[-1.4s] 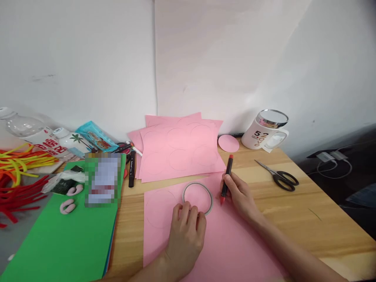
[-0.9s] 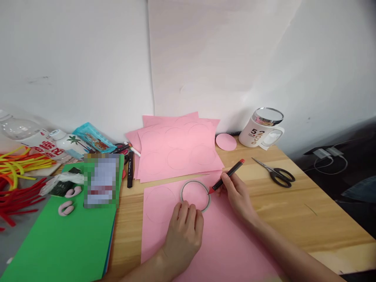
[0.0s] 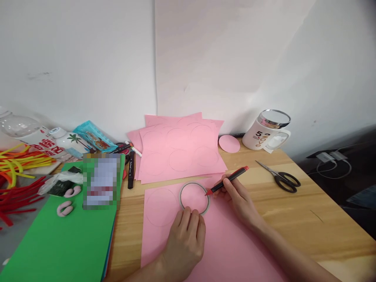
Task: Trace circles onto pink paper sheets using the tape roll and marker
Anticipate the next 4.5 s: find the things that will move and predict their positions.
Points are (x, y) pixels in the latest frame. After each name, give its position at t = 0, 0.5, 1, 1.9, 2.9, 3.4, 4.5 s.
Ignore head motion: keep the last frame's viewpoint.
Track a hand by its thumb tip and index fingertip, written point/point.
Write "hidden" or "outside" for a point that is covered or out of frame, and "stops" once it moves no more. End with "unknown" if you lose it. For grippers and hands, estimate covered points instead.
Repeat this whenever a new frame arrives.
black marker with red ends: (227, 181) (228, 180) (229, 179) (229, 179) (182, 162) (178, 167) (225, 173)
left hand: (195, 228)/(201, 219) (194, 227)/(201, 218) (192, 228)/(201, 217) (196, 214)/(199, 208) (203, 214)/(206, 198) (202, 213)/(206, 198) (194, 206)/(201, 206)

